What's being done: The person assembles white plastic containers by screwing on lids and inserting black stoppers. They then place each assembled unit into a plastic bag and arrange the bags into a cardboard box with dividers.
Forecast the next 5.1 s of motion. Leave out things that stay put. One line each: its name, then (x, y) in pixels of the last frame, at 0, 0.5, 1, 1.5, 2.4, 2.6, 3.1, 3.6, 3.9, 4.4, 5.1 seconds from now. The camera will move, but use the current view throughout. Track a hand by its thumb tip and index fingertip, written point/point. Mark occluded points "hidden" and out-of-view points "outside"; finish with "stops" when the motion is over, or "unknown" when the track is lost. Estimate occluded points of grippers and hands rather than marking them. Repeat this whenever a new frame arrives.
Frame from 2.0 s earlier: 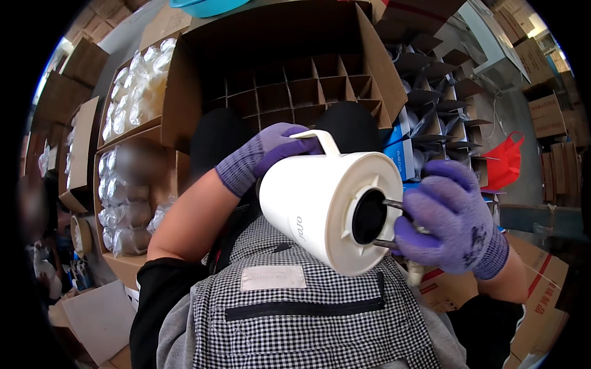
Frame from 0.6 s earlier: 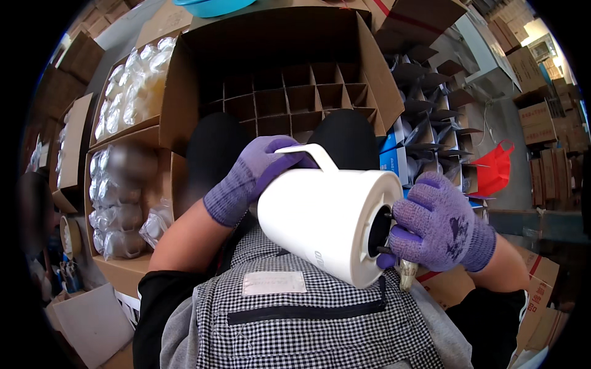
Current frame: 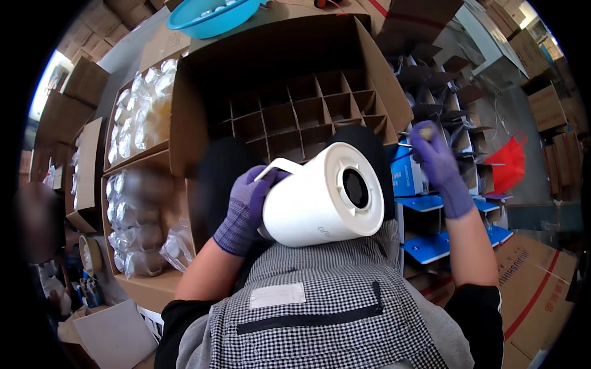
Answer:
white thermos jug with handle: (319, 200) (304, 170) (281, 159) (286, 157) (295, 157) (295, 157) (279, 153) (292, 156) (293, 168) (508, 226) (468, 216)
two-pronged metal wrench: (422, 140) hidden hidden hidden (363, 115) stops
clear plastic bag: hidden hidden hidden (143, 145) (220, 49) (246, 51) (290, 111) (286, 135) (305, 167) (507, 230) (470, 215)
left hand: (271, 172)/(282, 176) (247, 161)/(264, 168) (239, 228)/(246, 213) (147, 148)/(141, 154) (191, 7)/(202, 2) (239, 89)/(233, 78) (224, 190)/(231, 182) (251, 266)/(254, 257) (221, 245)/(231, 235) (305, 195)/(315, 184) (283, 208)/(290, 194)
right hand: (413, 136)/(411, 136) (364, 125)/(356, 119) (279, 138)/(264, 109) (259, 130)/(268, 126) (245, 67)/(244, 57) (258, 67)/(257, 60) (341, 197)/(330, 186) (267, 210)/(248, 206) (315, 191)/(312, 179) (515, 243)/(517, 235) (458, 234)/(459, 233)

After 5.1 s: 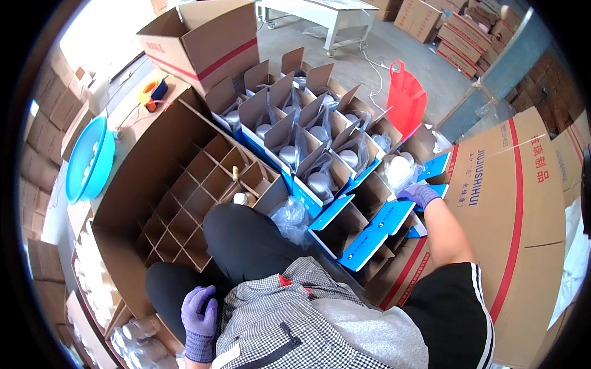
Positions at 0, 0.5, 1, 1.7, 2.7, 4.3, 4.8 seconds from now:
white thermos jug with handle: (109, 293) (109, 293) (109, 293) (109, 293) (95, 292) (224, 299) (187, 329)
white cup-shaped lid: hidden hidden (120, 284) (163, 263) (150, 246) stops
white round base with black plug: hidden hidden hidden hidden hidden (226, 270) (239, 319)
left hand: (213, 304)/(210, 291) (105, 308)/(98, 305) (116, 282)/(109, 287) (138, 297)/(113, 273) (98, 321)/(86, 322) (200, 310)/(199, 300) (192, 347)/(183, 325)
right hand: (402, 196)/(403, 194) (295, 232)/(278, 208) (260, 236)/(248, 208) (121, 279)/(122, 248) (135, 249)/(136, 226) (240, 295)/(227, 254) (239, 290)/(230, 280)

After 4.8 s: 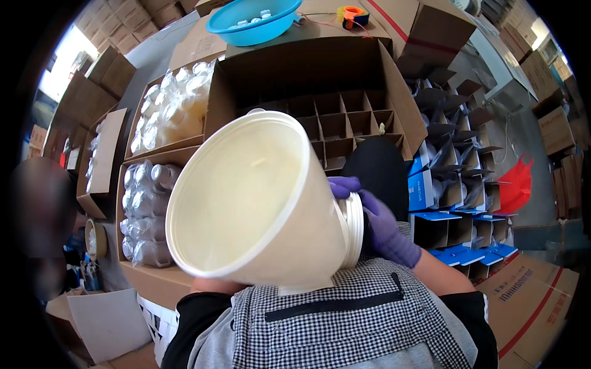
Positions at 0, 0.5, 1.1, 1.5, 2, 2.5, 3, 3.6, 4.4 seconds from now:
white thermos jug with handle: (268, 208) (231, 232) (239, 230) (236, 231) (230, 223) (239, 221) (239, 223) (236, 226) (242, 222)
white round base with black plug: (351, 231) (323, 241) (338, 248) (313, 241) (307, 234) (310, 237) (311, 239) (311, 237) (323, 235)
left hand: (297, 224)/(321, 195) (276, 243)/(294, 210) (289, 250)/(305, 219) (282, 216)/(298, 210) (279, 217)/(291, 211) (282, 217)/(300, 212) (279, 224)/(299, 212) (268, 227)/(292, 215) (288, 215)/(311, 214)
right hand: (351, 208)/(346, 196) (345, 252)/(344, 210) (340, 254)/(332, 216) (335, 228)/(325, 224) (335, 241)/(325, 213) (330, 254)/(322, 216) (330, 254)/(321, 212) (334, 248)/(324, 199) (328, 224)/(323, 218)

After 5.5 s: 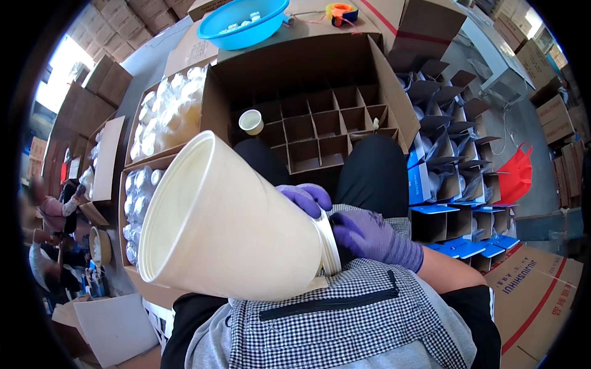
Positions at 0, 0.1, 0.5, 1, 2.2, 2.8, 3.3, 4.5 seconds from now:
white thermos jug with handle: (235, 229) (237, 224) (236, 226) (187, 184) (210, 187) (244, 211) (325, 202) (389, 228)
white round base with black plug: (330, 243) (331, 240) (328, 234) (317, 133) stops
silver glass liner with white top: hidden hidden (361, 137) hidden (374, 119) (341, 177) (404, 200) hidden
left hand: (272, 241)/(298, 226) (273, 239)/(298, 220) (273, 244)/(298, 222) (205, 167)/(220, 160) (250, 152)/(258, 149) (230, 188)/(242, 179) (291, 167)/(299, 165) (399, 261)/(406, 168)
right hand: (334, 241)/(325, 220) (336, 233)/(320, 211) (332, 236)/(323, 216) (318, 141)/(321, 120) (419, 122)/(410, 122) (330, 213)/(332, 157) (421, 226)/(421, 172) unknown

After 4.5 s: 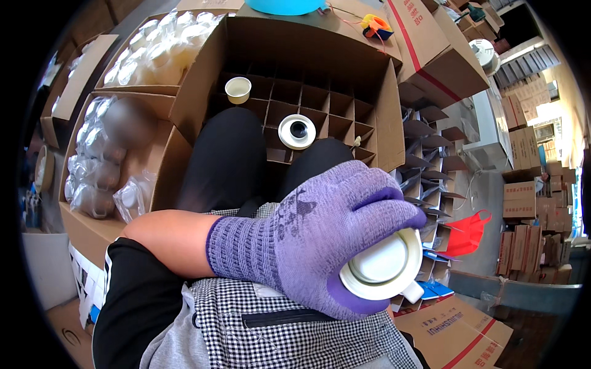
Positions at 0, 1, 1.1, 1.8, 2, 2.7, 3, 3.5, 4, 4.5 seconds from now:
white thermos jug with handle: (380, 268) (359, 234) (359, 227) (360, 232) (359, 240) (343, 213) (276, 137) (191, 122) (236, 158) (294, 227)
white cup-shaped lid: (238, 90) (227, 102) (227, 95) (328, 196) (314, 209) (287, 154) (208, 171) (211, 187) (215, 204) (219, 222)
white round base with black plug: (297, 131) (297, 131) (297, 131) (297, 131) (297, 131) (297, 131) (298, 128) (298, 123) (363, 209) (375, 230)
silver glass liner with white top: hidden hidden hidden hidden hidden hidden (314, 133) (193, 121) (236, 158) hidden
left hand: (378, 299)/(420, 217) (238, 99)/(230, 80) (237, 100)/(230, 82) (338, 166)/(349, 133) (319, 204)/(322, 180) (324, 221)/(342, 163) (228, 108)/(242, 109) (163, 111)/(184, 102) (220, 168)/(223, 136) (254, 180)/(270, 173)

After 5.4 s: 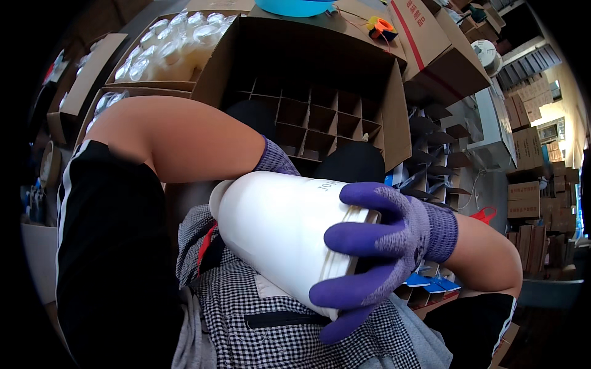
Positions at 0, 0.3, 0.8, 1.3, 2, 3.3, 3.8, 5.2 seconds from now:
two-pronged metal wrench: (365, 137) (365, 137) (365, 137) (365, 137) (365, 137) (365, 146) (375, 209) (401, 240)
white thermos jug with handle: (291, 235) (305, 217) (324, 201) (342, 183) (332, 185) (315, 172) (307, 212) (327, 202)
white cup-shaped lid: (220, 200) (226, 201) (244, 198) (264, 175) hidden hidden hidden hidden
white round base with black plug: (356, 263) (373, 225) (392, 208) (405, 190) (385, 198) (347, 185) (349, 221) (381, 225)
left hand: (305, 206)/(312, 199) (307, 195)/(314, 187) (299, 158)/(298, 160) (319, 135)/(318, 132) (306, 149)/(307, 135) (292, 141)/(294, 150) (319, 152)/(323, 173) (299, 145)/(304, 146)
right hand: (331, 280)/(320, 336) (340, 279)/(345, 255) (375, 237)/(388, 160) (398, 211)/(382, 159) (345, 196)/(350, 158) (358, 145)/(365, 147) (383, 208)/(373, 194) (377, 237)/(381, 228)

